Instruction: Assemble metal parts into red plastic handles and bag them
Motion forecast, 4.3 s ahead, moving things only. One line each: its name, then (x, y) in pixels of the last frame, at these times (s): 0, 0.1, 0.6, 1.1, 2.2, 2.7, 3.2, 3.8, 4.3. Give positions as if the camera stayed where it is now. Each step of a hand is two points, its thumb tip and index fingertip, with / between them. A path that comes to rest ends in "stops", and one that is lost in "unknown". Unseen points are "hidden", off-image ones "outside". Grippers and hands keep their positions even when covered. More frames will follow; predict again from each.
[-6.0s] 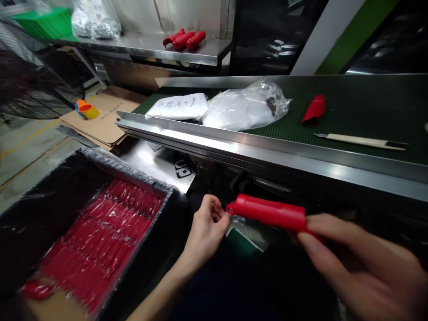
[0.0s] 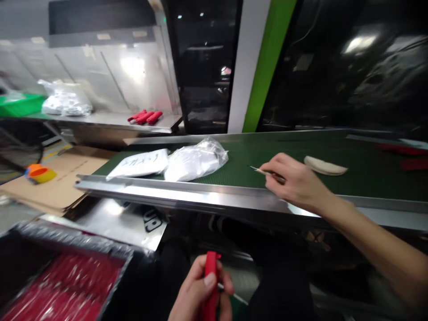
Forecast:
red plastic handle: (211, 285) (210, 293) (213, 312) (212, 319) (203, 320) (192, 302) (198, 301) (203, 314) (205, 307)
trimming knife with pale handle: (271, 175) (276, 204) (257, 273) (259, 279) hidden hidden (263, 277) (270, 265) (264, 284)
left hand: (213, 269)/(220, 271) (212, 268)/(220, 271) (206, 282)/(223, 293) (205, 287)/(220, 301) (197, 270)/(211, 272) (189, 249)/(198, 254) (221, 299)/(210, 298) (225, 319)/(214, 314) (212, 310)/(218, 307)
right hand: (267, 176)/(259, 174) (261, 204)/(247, 193) (257, 287)/(227, 266) (252, 294)/(226, 275) unknown

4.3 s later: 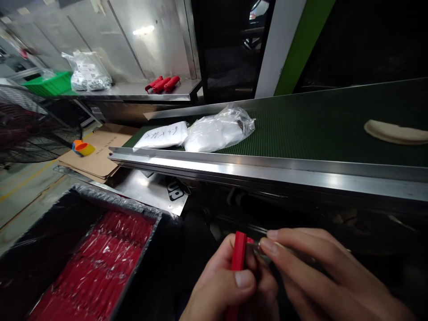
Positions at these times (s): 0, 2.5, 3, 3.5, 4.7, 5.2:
red plastic handle: (238, 266) hidden hidden (179, 237) (235, 243) (224, 243)
small clear plastic bag: hidden hidden hidden (219, 146) (207, 236) (203, 252)
trimming knife with pale handle: (304, 254) (283, 147) (293, 155) stops
right hand: (292, 270)/(263, 251) (275, 142)/(270, 142) (213, 143)/(218, 141) (219, 151)/(226, 158) (265, 274)/(253, 265) unknown

